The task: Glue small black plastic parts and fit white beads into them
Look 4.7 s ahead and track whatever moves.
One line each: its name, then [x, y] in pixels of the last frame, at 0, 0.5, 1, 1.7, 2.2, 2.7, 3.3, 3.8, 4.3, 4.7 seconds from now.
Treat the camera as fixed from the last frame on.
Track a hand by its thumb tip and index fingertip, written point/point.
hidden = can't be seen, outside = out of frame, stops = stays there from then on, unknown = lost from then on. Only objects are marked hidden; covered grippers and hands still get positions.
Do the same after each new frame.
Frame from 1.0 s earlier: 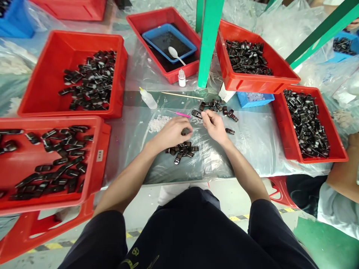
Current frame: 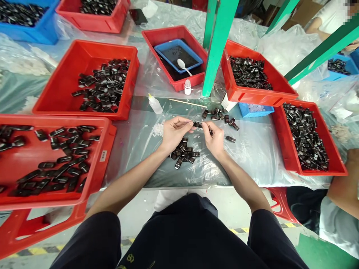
small black plastic part: [197, 125] [198, 124] [210, 133] [214, 127] [212, 130] [219, 125] [215, 127] [211, 131] [208, 133] [206, 137]
small black plastic part: hidden hidden hidden [193, 140] [198, 122] [207, 114] [203, 118] [196, 123] [196, 127] [193, 122]
left hand: [196, 122]/[191, 123] [198, 125]/[193, 125] [200, 136]/[200, 133] [199, 141]/[198, 142] [195, 124]/[192, 123] [196, 137]/[195, 137] [194, 125]/[194, 125] [195, 121]/[192, 122] [195, 124]/[193, 122] [193, 123]/[191, 118]
right hand: [203, 123]/[200, 129] [202, 123]/[202, 130] [206, 112]/[207, 127] [206, 117]/[205, 129] [199, 124]/[202, 129] [210, 115]/[210, 123] [204, 119]/[206, 125] [198, 126]/[201, 129] [195, 129]/[198, 133] [198, 121]/[196, 131]

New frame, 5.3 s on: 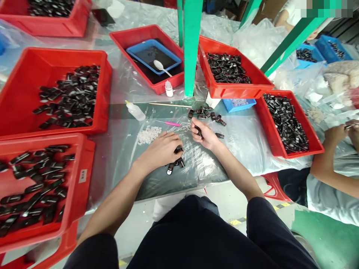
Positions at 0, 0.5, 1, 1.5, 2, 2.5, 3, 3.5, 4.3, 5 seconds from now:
small black plastic part: [178, 149] [180, 131] [187, 120] [183, 123] [181, 126] [182, 126] [181, 125] hidden hidden hidden
left hand: [182, 151]/[180, 153] [184, 132]/[185, 130] [183, 133]/[185, 133] [178, 125]/[177, 124] [179, 124]/[177, 122] [179, 125]/[177, 124] [180, 126]/[178, 123] [184, 132]/[183, 126] [178, 139]/[177, 138] [180, 140]/[181, 141]
right hand: [189, 114]/[194, 127] [183, 126]/[186, 132] [189, 119]/[193, 127] [185, 125]/[189, 130] [184, 127]/[185, 130] [184, 127]/[183, 130] [183, 126]/[185, 131] [189, 117]/[193, 129] [177, 137]/[182, 134] [179, 132]/[183, 131]

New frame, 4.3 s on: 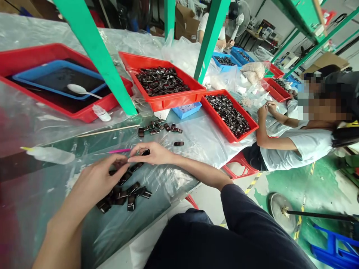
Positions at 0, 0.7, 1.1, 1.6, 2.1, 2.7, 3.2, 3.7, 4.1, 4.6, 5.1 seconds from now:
small black plastic part: [146, 152] [148, 149] [147, 150] [155, 139] [154, 139] [150, 143] [150, 148] [149, 150] [150, 154] [152, 156] [148, 155]
small black plastic part: hidden [135, 167] [129, 152] [136, 139] [133, 140] [129, 144] [128, 146] [127, 148] [126, 150] stops
left hand: [128, 166]/[127, 165] [132, 167]/[137, 166] [124, 156]/[126, 153] [134, 154]/[134, 148] [142, 161]/[146, 162] [126, 153]/[125, 150] [126, 153]/[127, 150] [122, 152]/[127, 148] [122, 152]/[123, 153] [124, 155]/[123, 154] [127, 155]/[126, 151]
right hand: [122, 166]/[132, 158] [125, 159]/[133, 155] [126, 158]/[131, 154] [135, 140]/[138, 141] [133, 139]/[138, 141] [129, 144]/[136, 144] [128, 146]/[134, 146] [128, 147]/[135, 147] [126, 149]/[135, 149] [127, 152]/[141, 153] [125, 152]/[137, 154]

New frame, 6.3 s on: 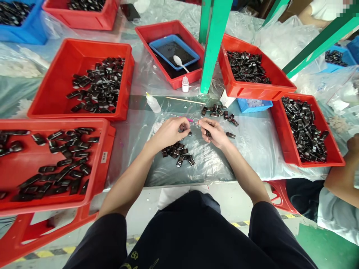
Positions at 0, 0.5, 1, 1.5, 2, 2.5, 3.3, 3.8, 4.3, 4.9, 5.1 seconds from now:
small black plastic part: [208, 132] [207, 128] [211, 123] [212, 124] [208, 127] [209, 128] [201, 134] [201, 134] [205, 130] [206, 130] [207, 128]
small black plastic part: [183, 128] [189, 126] [199, 117] [198, 119] [195, 123] [197, 124] [191, 128] [191, 128] [195, 126] stops
left hand: [188, 131]/[189, 130] [191, 129]/[191, 128] [192, 121]/[194, 120] [192, 122]/[191, 122] [194, 120]/[191, 120] [195, 122]/[192, 122] [191, 128]/[191, 130] [190, 128]/[191, 130] [193, 125]/[194, 126] [195, 125]/[196, 126] [195, 126]/[198, 124]
right hand: [199, 120]/[198, 125] [195, 125]/[195, 126] [201, 120]/[200, 121] [200, 121]/[200, 122] [196, 125]/[197, 125] [197, 124]/[197, 125] [194, 132]/[191, 132] [194, 132]/[190, 132] [194, 128]/[191, 128] [194, 127]/[193, 128] [195, 125]/[194, 126]

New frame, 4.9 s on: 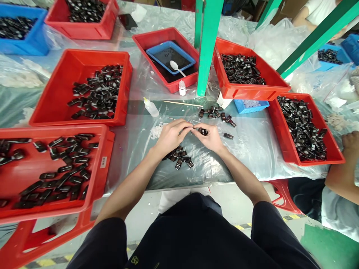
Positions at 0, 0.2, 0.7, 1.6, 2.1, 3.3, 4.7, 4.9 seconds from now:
small black plastic part: hidden hidden hidden [176, 140] [187, 126] [197, 121] hidden hidden
left hand: [192, 127]/[193, 129] [192, 128]/[195, 127] [195, 134]/[196, 123] [180, 140]/[177, 143] [192, 124]/[193, 123] [194, 121]/[192, 125] [171, 133]/[171, 132] [167, 141]/[170, 138]
right hand: [191, 129]/[190, 130] [192, 128]/[191, 129] [194, 123]/[195, 128] [198, 123]/[199, 121] [192, 125]/[194, 129] [199, 116]/[205, 124] [197, 114]/[200, 127] [194, 118]/[200, 128]

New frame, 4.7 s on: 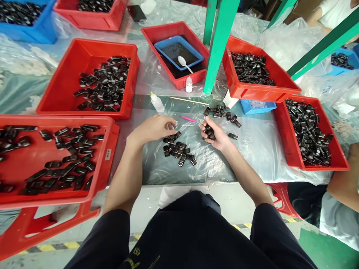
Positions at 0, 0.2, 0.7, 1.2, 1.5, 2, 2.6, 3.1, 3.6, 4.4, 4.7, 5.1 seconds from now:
small black plastic part: [209, 132] [209, 133] [207, 132] [216, 121] [218, 120] [212, 123] [211, 125] [210, 125] [209, 127] [209, 135] [210, 131] [209, 130]
small black plastic part: [169, 136] [169, 135] [187, 126] [205, 113] [207, 112] [198, 118] [197, 118] [196, 120] [194, 124] [203, 127] hidden hidden
left hand: [176, 130]/[175, 129] [171, 137]/[175, 134] [190, 129]/[191, 128] [196, 120]/[197, 116] [198, 126]/[199, 127] [191, 117]/[191, 117] [192, 115]/[191, 114] [193, 118]/[190, 118] [193, 121]/[190, 122] [203, 128]/[202, 124] [186, 121]/[185, 122] [207, 147]/[201, 146]
right hand: [205, 112]/[205, 125] [201, 116]/[206, 126] [194, 125]/[196, 126] [204, 116]/[207, 120] [207, 114]/[209, 119] [200, 120]/[202, 124] [199, 121]/[201, 125] [198, 122]/[200, 125] [197, 126]/[198, 127] [201, 114]/[199, 126] [202, 116]/[205, 125] [201, 115]/[205, 124]

